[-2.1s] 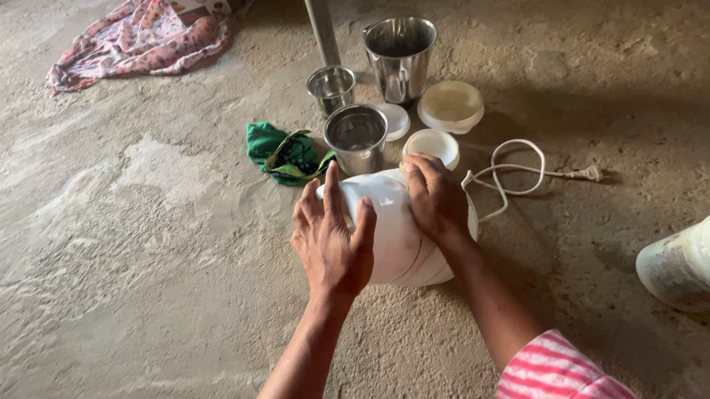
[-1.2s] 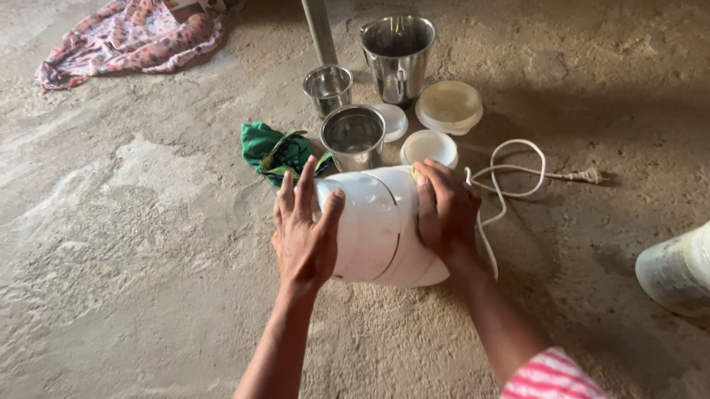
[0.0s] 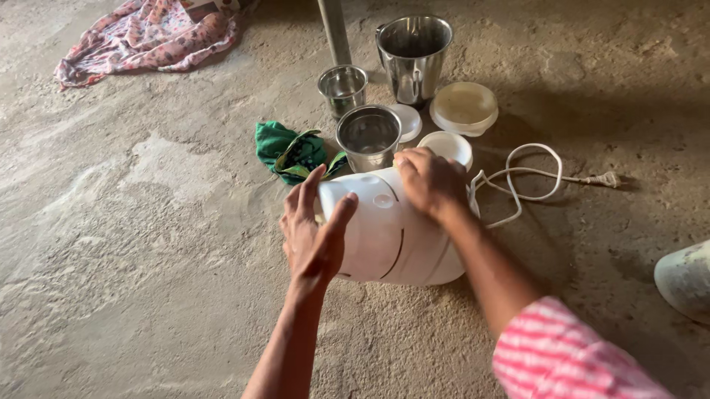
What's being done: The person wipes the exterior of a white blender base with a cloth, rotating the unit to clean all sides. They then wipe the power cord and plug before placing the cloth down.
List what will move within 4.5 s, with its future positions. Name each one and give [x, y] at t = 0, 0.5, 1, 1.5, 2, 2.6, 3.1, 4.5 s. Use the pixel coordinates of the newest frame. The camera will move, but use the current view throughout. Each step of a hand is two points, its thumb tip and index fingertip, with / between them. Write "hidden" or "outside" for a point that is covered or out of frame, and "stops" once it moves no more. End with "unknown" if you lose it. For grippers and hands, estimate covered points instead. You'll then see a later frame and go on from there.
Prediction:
white blender base: [393, 228] [389, 218] [389, 216] [385, 235] [350, 261] [342, 268] [337, 271] [327, 261]
small khaki wiping cloth: [398, 164] [416, 224] [409, 162] [421, 201] [376, 230] [357, 243] [353, 234] [352, 272]
left hand: [354, 204]/[317, 168] [349, 191]/[313, 163] [349, 192]/[314, 161] [312, 226]/[274, 194] [263, 269]/[251, 250] [271, 280]/[262, 265] [325, 255]/[314, 222] [311, 227]/[312, 209]
right hand: [403, 157]/[399, 155] [397, 261]/[410, 217] [405, 184]/[400, 165] [424, 166]/[421, 155] [377, 195]/[375, 182] [360, 213]/[359, 193] [347, 222]/[346, 199] [363, 272]/[338, 255]

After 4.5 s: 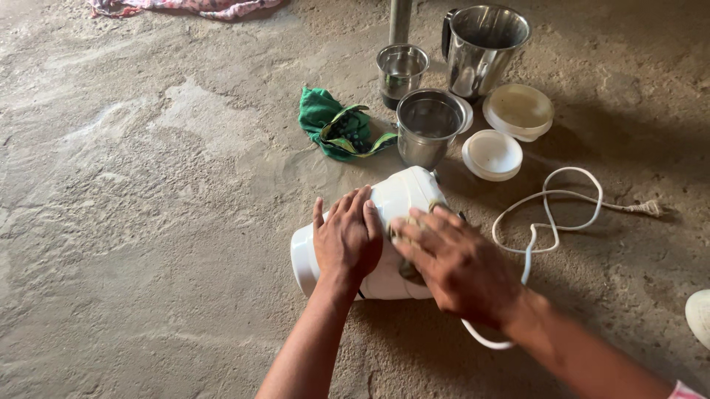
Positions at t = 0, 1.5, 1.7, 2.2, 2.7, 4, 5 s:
white blender base: [379, 242] [388, 242] [389, 244] [391, 243] [383, 249] [456, 229] [485, 211]
small khaki wiping cloth: [409, 257] [421, 182] [417, 197] [418, 176] [400, 196] [513, 189] [516, 192]
left hand: [367, 204]/[366, 185] [369, 204]/[368, 185] [370, 205]/[370, 187] [372, 207]/[373, 187] [355, 202]/[338, 181] [418, 192]/[381, 143] [485, 160]/[429, 116]
right hand: [421, 259]/[396, 237] [425, 182]/[408, 189] [416, 223]/[415, 229] [438, 189]/[407, 183] [415, 237]/[392, 231] [527, 210]/[510, 198] [506, 219]/[519, 187]

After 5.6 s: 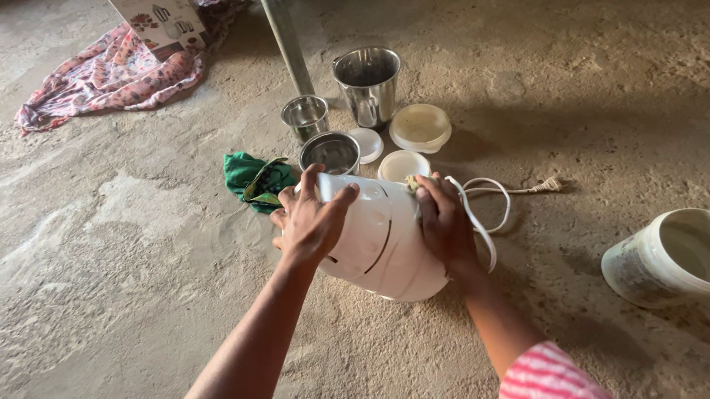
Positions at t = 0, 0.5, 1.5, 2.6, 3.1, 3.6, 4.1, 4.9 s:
white blender base: [383, 235] [378, 225] [381, 222] [392, 229] [410, 264] [385, 270] [384, 272] [375, 276]
small khaki wiping cloth: [414, 183] [407, 202] [412, 173] [420, 176] [435, 207] [419, 217] [381, 215] [358, 236]
left hand: [355, 194]/[319, 167] [346, 173]/[308, 162] [352, 164]/[315, 153] [366, 174]/[331, 152] [411, 238]/[391, 180] [364, 219]/[318, 181] [349, 236]/[319, 186] [318, 197]/[318, 187]
right hand: [424, 189]/[419, 177] [400, 230]/[402, 197] [400, 193]/[406, 169] [426, 183]/[426, 178] [448, 209]/[441, 199] [424, 229]/[421, 210] [377, 234]/[368, 211] [360, 254]/[361, 219]

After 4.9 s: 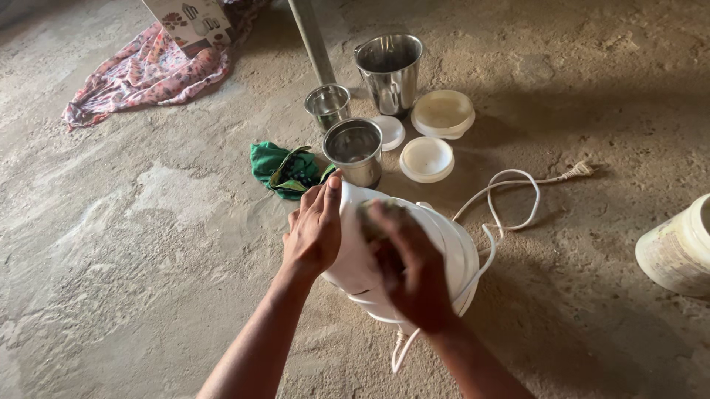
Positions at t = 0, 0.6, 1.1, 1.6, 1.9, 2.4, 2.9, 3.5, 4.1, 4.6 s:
white blender base: [390, 260] [392, 259] [387, 258] [389, 257] [390, 257] [376, 246] [382, 244] [378, 239] [376, 247] [392, 255]
small khaki wiping cloth: [373, 219] [372, 205] [417, 222] [437, 223] [438, 220] [418, 240] [419, 202] [389, 242] [425, 229] [424, 202]
left hand: [333, 182]/[333, 173] [328, 185]/[333, 179] [356, 193]/[333, 174] [364, 206]/[335, 170] [352, 198]/[325, 174] [326, 186]/[303, 171] [333, 185]/[305, 170] [332, 181]/[306, 169] [327, 190]/[299, 176] [351, 197]/[321, 174]
right hand: [375, 237]/[376, 202] [361, 185]/[360, 172] [422, 227]/[423, 209] [442, 223]/[444, 215] [441, 214]/[436, 206] [418, 263]/[415, 241] [421, 195]/[413, 190] [374, 268]/[369, 259] [419, 229]/[420, 215] [411, 197]/[411, 188]

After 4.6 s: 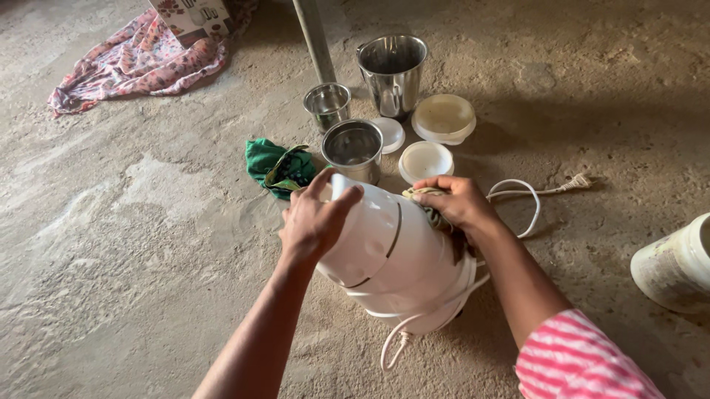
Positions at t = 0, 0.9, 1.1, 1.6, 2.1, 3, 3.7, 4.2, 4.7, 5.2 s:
white blender base: [395, 255] [389, 250] [386, 249] [381, 246] [390, 243] [365, 233] [365, 235] [364, 230] [374, 232] [370, 231]
small khaki wiping cloth: [428, 204] [449, 240] [436, 250] [424, 204] [467, 217] [379, 221] [437, 189] [411, 213] [401, 176] [407, 218]
left hand: [359, 195]/[328, 170] [365, 186]/[333, 161] [361, 184]/[329, 161] [350, 206]/[301, 180] [351, 218]/[305, 184] [328, 219]/[276, 211] [315, 222]/[270, 217] [320, 213]/[274, 204] [324, 208]/[280, 196] [324, 203]/[278, 192]
right hand: [416, 198]/[416, 189] [441, 254]/[443, 213] [419, 269]/[436, 217] [422, 213]/[424, 189] [470, 211]/[471, 202] [374, 230]/[378, 204] [442, 190]/[446, 172] [410, 219]/[412, 193] [398, 174]/[393, 167] [408, 219]/[408, 192]

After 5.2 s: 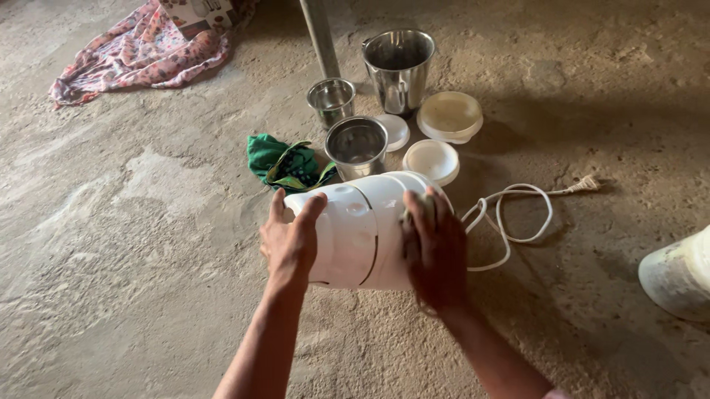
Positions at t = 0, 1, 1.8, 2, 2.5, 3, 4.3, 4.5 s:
white blender base: [371, 233] [383, 257] [388, 272] [385, 269] [374, 264] [380, 264] [368, 261] [362, 258]
small khaki wiping cloth: [409, 219] [435, 210] [429, 208] [432, 206] [459, 250] [447, 213] [418, 202] [424, 233]
left hand: [323, 203]/[276, 191] [325, 236]/[278, 195] [335, 243]/[298, 199] [333, 238]/[294, 199] [320, 231]/[288, 196] [324, 225]/[292, 193] [300, 231]/[272, 209] [298, 228]/[270, 208]
right hand: [410, 221]/[411, 192] [432, 214]/[425, 197] [415, 208]/[407, 202] [428, 212]/[422, 200] [446, 249]/[451, 226] [427, 210]/[437, 199] [406, 211]/[409, 190] [409, 257]/[415, 222]

